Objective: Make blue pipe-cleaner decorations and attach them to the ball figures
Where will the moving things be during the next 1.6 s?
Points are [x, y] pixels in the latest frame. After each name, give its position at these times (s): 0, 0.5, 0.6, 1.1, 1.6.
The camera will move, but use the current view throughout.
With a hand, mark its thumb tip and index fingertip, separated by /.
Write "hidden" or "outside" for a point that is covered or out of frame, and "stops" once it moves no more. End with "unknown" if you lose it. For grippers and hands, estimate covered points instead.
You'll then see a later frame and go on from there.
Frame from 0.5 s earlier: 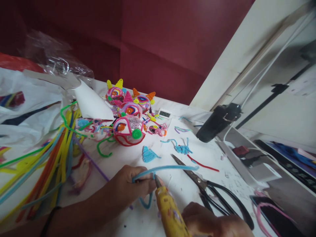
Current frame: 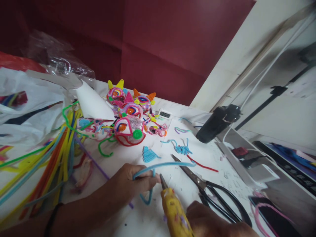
yellow hot glue gun: hidden hidden [182, 210] [156, 224] outside
long light blue pipe cleaner: [147, 170] [141, 152] [138, 147] [139, 145] [139, 142]
left hand: [158, 180]/[157, 188] [148, 162]/[153, 164] [147, 158]/[150, 159] [148, 160]/[153, 158] [149, 161]/[145, 165]

